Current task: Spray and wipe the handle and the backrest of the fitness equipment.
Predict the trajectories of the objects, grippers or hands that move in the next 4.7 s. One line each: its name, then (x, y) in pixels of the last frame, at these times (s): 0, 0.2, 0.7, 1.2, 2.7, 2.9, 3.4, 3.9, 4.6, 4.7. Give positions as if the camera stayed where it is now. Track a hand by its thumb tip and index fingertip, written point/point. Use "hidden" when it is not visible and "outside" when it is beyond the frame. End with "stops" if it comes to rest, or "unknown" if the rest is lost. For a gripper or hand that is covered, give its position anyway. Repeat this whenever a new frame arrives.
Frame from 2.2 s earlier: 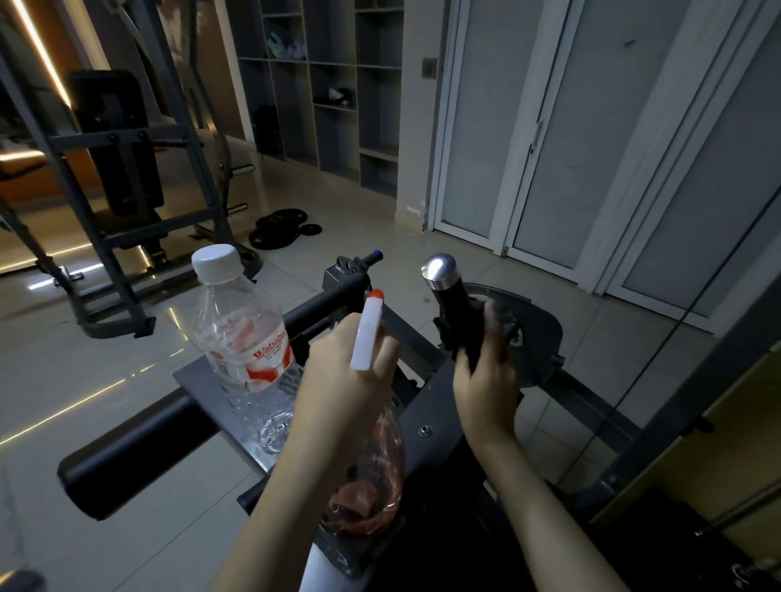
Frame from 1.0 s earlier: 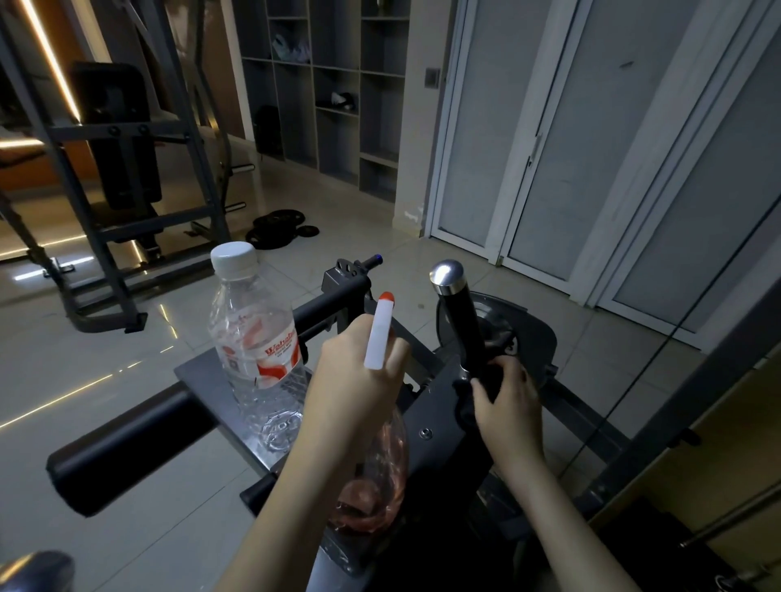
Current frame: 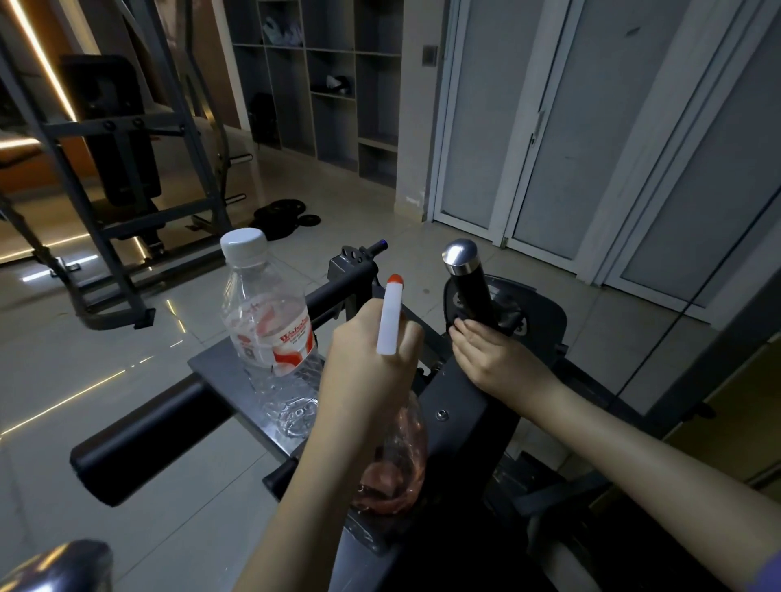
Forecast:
pink spray bottle with white trigger head: (395, 439) (395, 442) (398, 449) (400, 475) outside outside hidden hidden hidden hidden
dark cleaning cloth: (461, 320) (460, 339) (482, 379) (482, 396) outside hidden hidden hidden outside outside
left hand: (410, 321)/(394, 338) (415, 319)/(396, 342) (415, 327)/(399, 348) (417, 347)/(406, 361) outside outside unknown
right hand: (470, 342)/(462, 340) (479, 354)/(468, 358) (471, 384)/(467, 356) (469, 408)/(470, 383) outside unknown

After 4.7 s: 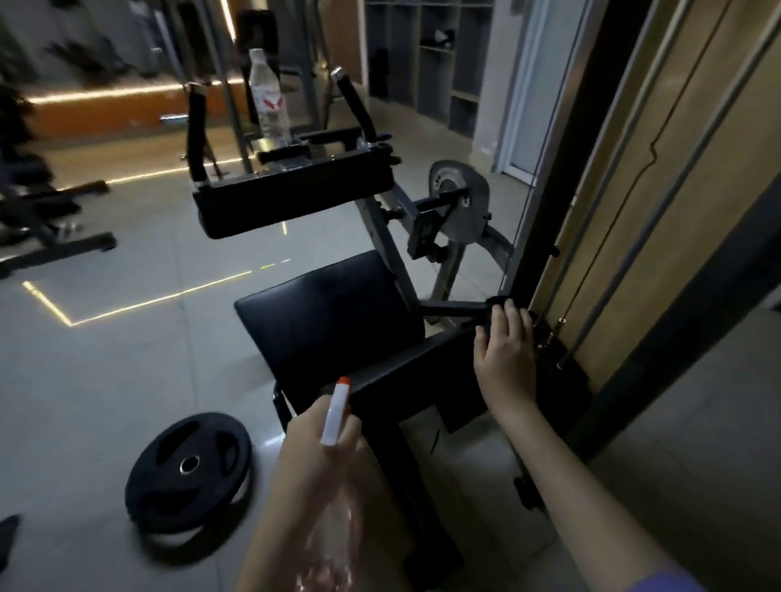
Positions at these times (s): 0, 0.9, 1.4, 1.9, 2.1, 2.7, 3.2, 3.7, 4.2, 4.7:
pink spray bottle with white trigger head: (332, 519) (501, 506) (598, 435) (579, 471) (555, 502) (516, 578) outside (501, 577) (535, 566) (586, 527)
dark cleaning cloth: (498, 312) (511, 312) (544, 308) (501, 316) (472, 329) (367, 412) (354, 408) (350, 409) (445, 359) (479, 340)
left hand: (353, 411)/(349, 428) (466, 407)/(462, 432) (556, 351)/(554, 374) (518, 387)/(528, 406) (495, 411)/(484, 430) (440, 483)/(425, 484) (420, 517)/(415, 523) (429, 472)/(412, 484) (466, 458)/(453, 471) (521, 419)/(502, 435)
right hand: (480, 332)/(498, 315) (508, 322)/(504, 303) (543, 308)/(531, 291) (507, 333)/(486, 306) (481, 348)/(458, 326) (385, 417)/(360, 390) (385, 435)/(356, 437) (375, 437)/(344, 405) (456, 376)/(426, 351) (492, 354)/(471, 344)

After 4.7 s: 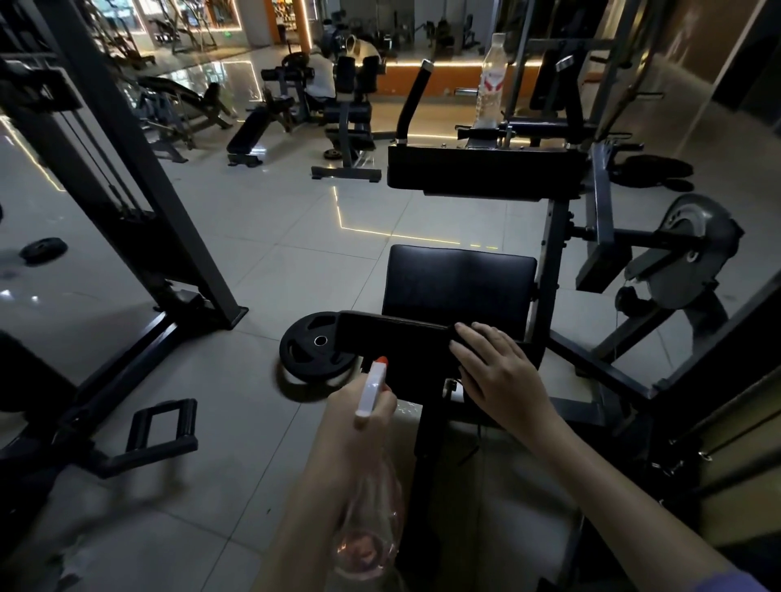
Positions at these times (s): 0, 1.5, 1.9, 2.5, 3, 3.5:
pink spray bottle with white trigger head: (371, 498) (560, 488) (592, 439) (569, 447) (560, 449) (546, 483)
dark cleaning cloth: (464, 342) (570, 351) (571, 350) (587, 360) (582, 380) (566, 390)
left hand: (389, 387)/(387, 399) (571, 463)/(551, 433) (585, 378)/(536, 376) (548, 389)/(544, 397) (545, 397)/(540, 401) (539, 430)/(526, 420)
right hand: (465, 359)/(456, 341) (587, 333)/(574, 324) (586, 328)/(575, 324) (601, 346)/(591, 342) (595, 363)/(586, 361) (575, 370)/(565, 369)

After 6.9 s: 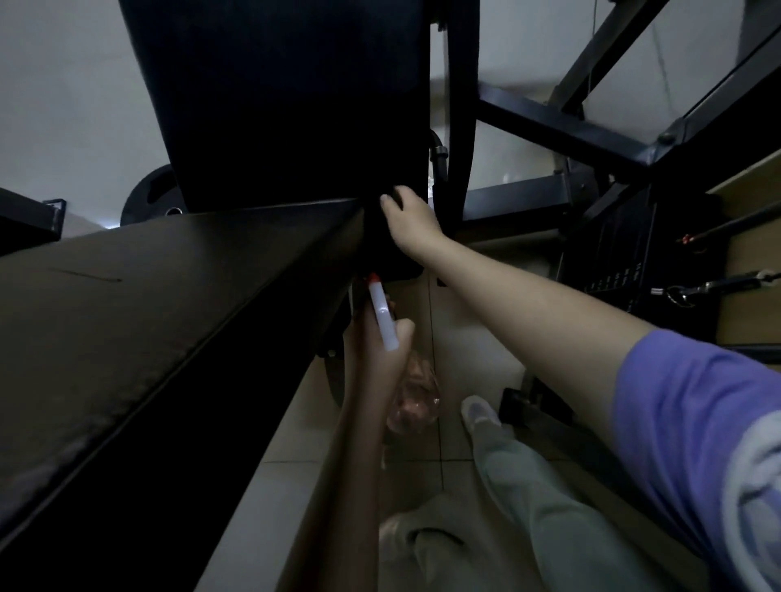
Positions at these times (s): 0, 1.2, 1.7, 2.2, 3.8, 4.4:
pink spray bottle with white trigger head: (409, 378) (411, 363) (406, 345) (402, 331) (382, 372) (383, 376)
dark cleaning cloth: (383, 226) hidden (374, 249) (447, 199) (380, 265) (392, 271)
left hand: (407, 319)/(380, 284) (392, 290)/(376, 282) unknown

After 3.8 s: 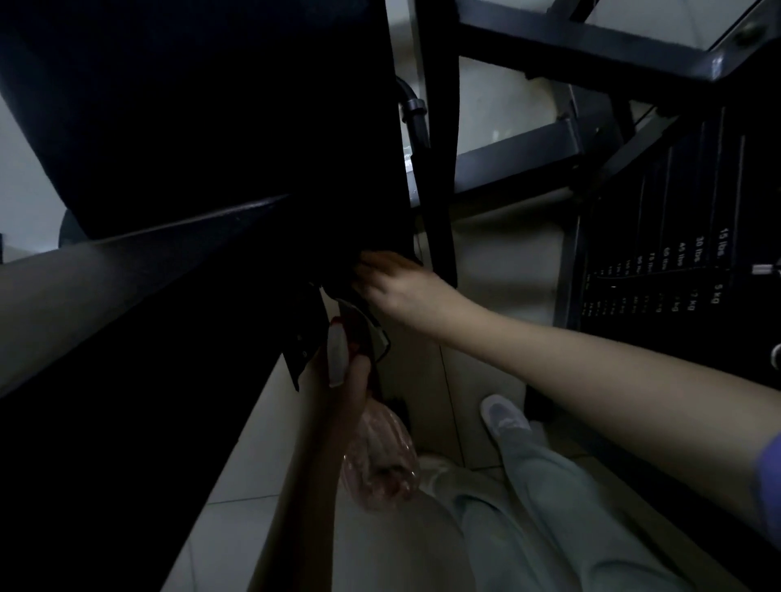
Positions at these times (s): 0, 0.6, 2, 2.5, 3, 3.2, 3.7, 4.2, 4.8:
pink spray bottle with white trigger head: (373, 437) (376, 439) (469, 380) (528, 216) (319, 71) (295, 108) (317, 163) (307, 176) (296, 172)
dark cleaning cloth: (354, 278) (371, 285) (537, 252) (588, 201) (521, 166) (515, 177) (518, 200) (519, 204) (520, 212)
left hand: (369, 347)/(358, 342) (370, 355)/(365, 364) (470, 286)/(461, 290) (578, 84)/(556, 92) (408, 58)/(420, 59) (381, 119)/(377, 125) (405, 150)/(388, 156) (397, 183)/(381, 188) (401, 164)/(383, 176)
right hand: (380, 291)/(367, 286) (401, 278)/(387, 277) (547, 226)/(553, 213) (596, 170)/(590, 174) (537, 138)/(525, 139) (530, 146)/(518, 144) (530, 168)/(521, 163) (529, 172)/(523, 163) (530, 184)/(522, 173)

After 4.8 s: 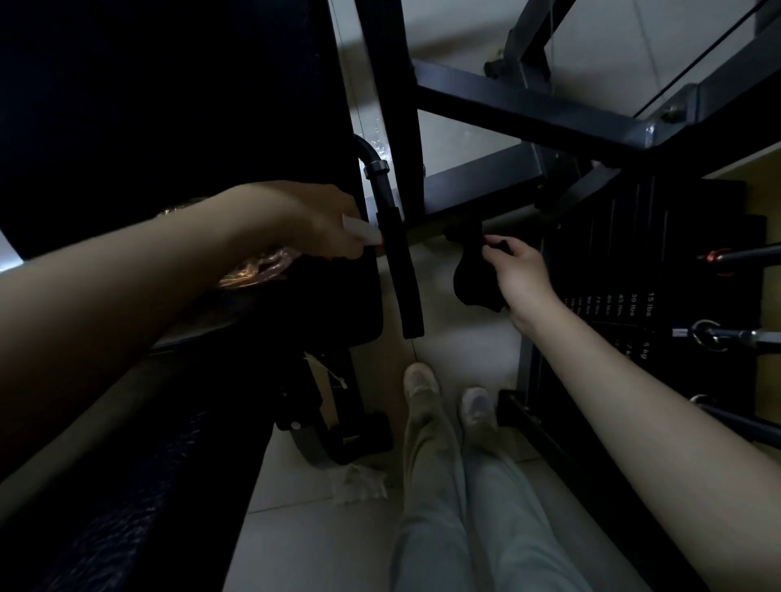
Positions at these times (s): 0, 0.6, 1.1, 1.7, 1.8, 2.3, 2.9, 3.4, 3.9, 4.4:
pink spray bottle with white trigger head: (262, 260) (254, 232) (254, 207) (255, 205) (256, 206) (262, 212) stops
dark cleaning cloth: (477, 271) (459, 261) (388, 206) (380, 192) (386, 226) (399, 265) (399, 269) (395, 226) (413, 287) (409, 325)
left hand: (362, 247)/(347, 253) (343, 172)/(336, 178) (287, 98)/(291, 110) (288, 97)/(283, 116) (288, 97)/(284, 118) (289, 98)/(286, 113) (295, 96)/(286, 117) (298, 92)/(289, 110) (298, 93)/(288, 114) (302, 94)/(296, 103)
right hand: (484, 247)/(478, 234) (467, 233)/(460, 223) (389, 214)/(393, 184) (384, 228)/(376, 185) (392, 259)/(377, 230) (408, 274)/(403, 246) (395, 256)/(413, 230) (392, 261)/(390, 210) (403, 319)/(411, 259) (397, 320)/(398, 324)

